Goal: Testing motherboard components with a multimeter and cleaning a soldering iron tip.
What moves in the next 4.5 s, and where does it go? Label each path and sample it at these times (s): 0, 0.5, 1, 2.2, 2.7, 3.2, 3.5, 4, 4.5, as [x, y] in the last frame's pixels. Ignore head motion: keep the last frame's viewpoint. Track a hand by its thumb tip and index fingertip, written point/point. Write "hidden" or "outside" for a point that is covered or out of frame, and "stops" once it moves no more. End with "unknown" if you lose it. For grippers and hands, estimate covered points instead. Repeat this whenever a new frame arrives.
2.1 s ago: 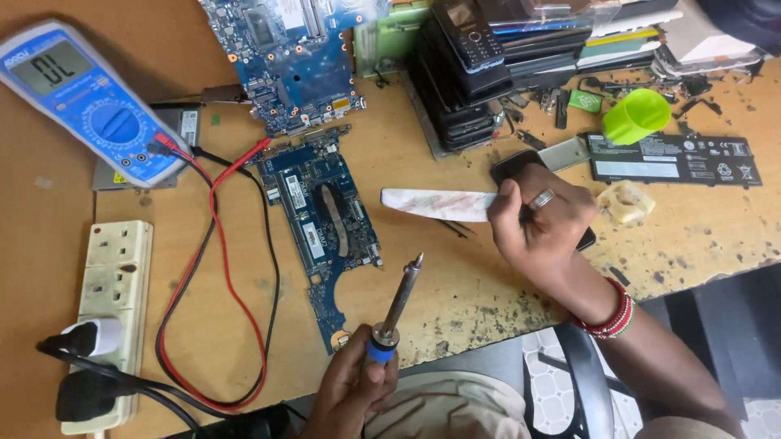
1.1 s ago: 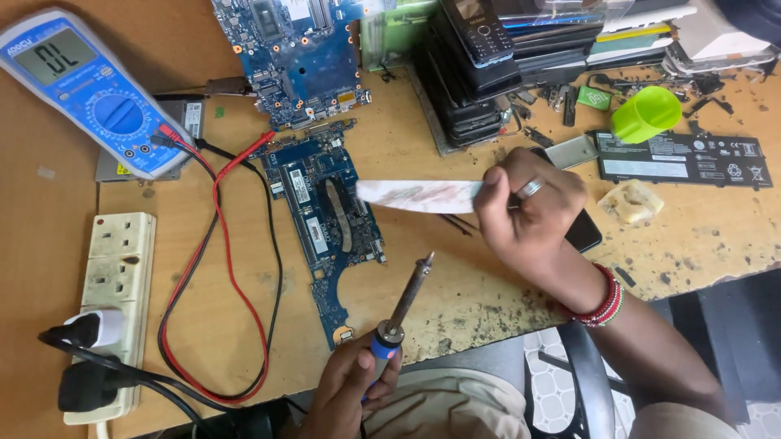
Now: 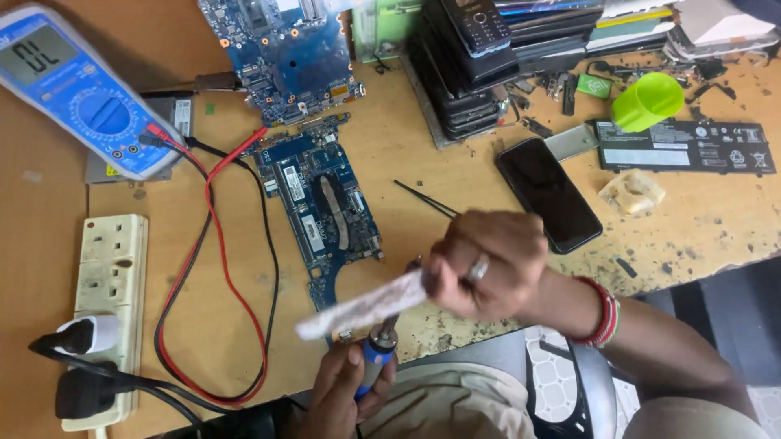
blue-handled soldering iron: [382, 338] [375, 329] [376, 329] [373, 329] [376, 338] [377, 329] [372, 327] stops
flat white abrasive file: [372, 305] [430, 164] [427, 185] [381, 272] [372, 308] [377, 287] [404, 242] [379, 290] [386, 226]
left hand: [360, 343]/[397, 373] [369, 353]/[392, 349] [365, 348]/[397, 343] [353, 338]/[385, 369] [355, 339]/[396, 348] [357, 338]/[390, 372] stops
right hand: [438, 258]/[439, 259] [488, 136]/[492, 188] [484, 151]/[488, 198] [454, 221]/[455, 246] [438, 259]/[443, 267] [433, 228]/[459, 261] [468, 178]/[482, 228] [441, 229]/[463, 267] [446, 173]/[446, 204]

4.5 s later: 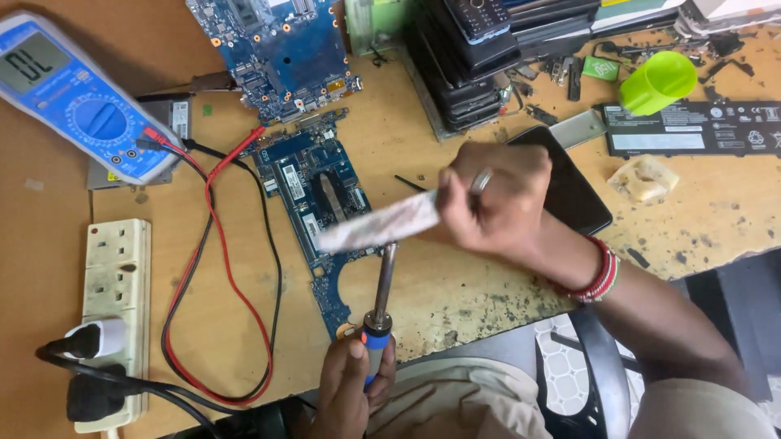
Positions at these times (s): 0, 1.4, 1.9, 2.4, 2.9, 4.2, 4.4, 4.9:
blue-handled soldering iron: [377, 322] [394, 335] [393, 333] [400, 335] [402, 335] [413, 327] [409, 325] [352, 309]
flat white abrasive file: [387, 223] [397, 233] [401, 226] [396, 225] [427, 220] [441, 254] [427, 253] [485, 206]
left hand: [359, 338]/[394, 366] [403, 356]/[404, 349] [377, 346]/[415, 347] [400, 355]/[409, 345] [405, 356]/[410, 338] [419, 350]/[423, 335] [413, 350]/[412, 346] [335, 342]/[389, 312]
right hand: [446, 167]/[448, 198] [476, 187]/[501, 226] [485, 187]/[504, 223] [486, 189]/[502, 223] [518, 186]/[524, 229] [528, 214]/[537, 261] [525, 199]/[536, 246] [560, 183]/[564, 225]

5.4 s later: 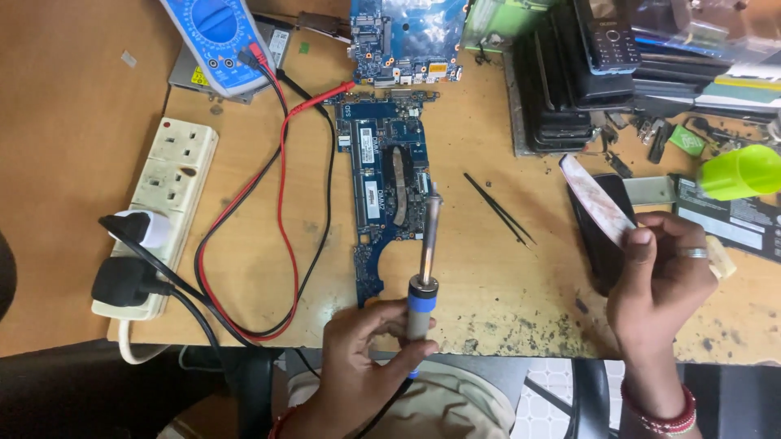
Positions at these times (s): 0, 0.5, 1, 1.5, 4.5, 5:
blue-handled soldering iron: [423, 287] [409, 282] [396, 275] [366, 264] [137, 360] hidden
flat white abrasive file: [602, 205] [610, 195] [684, 167] [649, 157] stops
left hand: [439, 344]/[426, 311] [412, 327]/[390, 316] [405, 324]/[385, 302] [373, 319]/[360, 307] [147, 361]/[133, 350] unknown
right hand: [646, 230]/[641, 224] [629, 247]/[643, 220] [706, 214]/[731, 174] [414, 373]/[399, 338] unknown

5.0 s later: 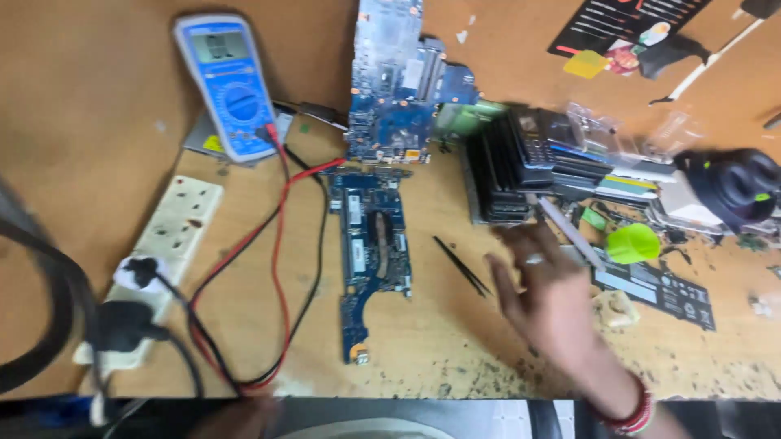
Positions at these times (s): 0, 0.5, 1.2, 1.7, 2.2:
black tweezers: [461, 266] [484, 266] [489, 259] [484, 251] [488, 253]
narrow blue motherboard with heat pipe: [372, 244] [372, 244] [375, 245] [381, 249] [382, 265]
right hand: [496, 261]/[496, 235] [488, 265]/[485, 259] [490, 258]/[483, 255] [487, 266]/[486, 244] [502, 260]/[493, 242]

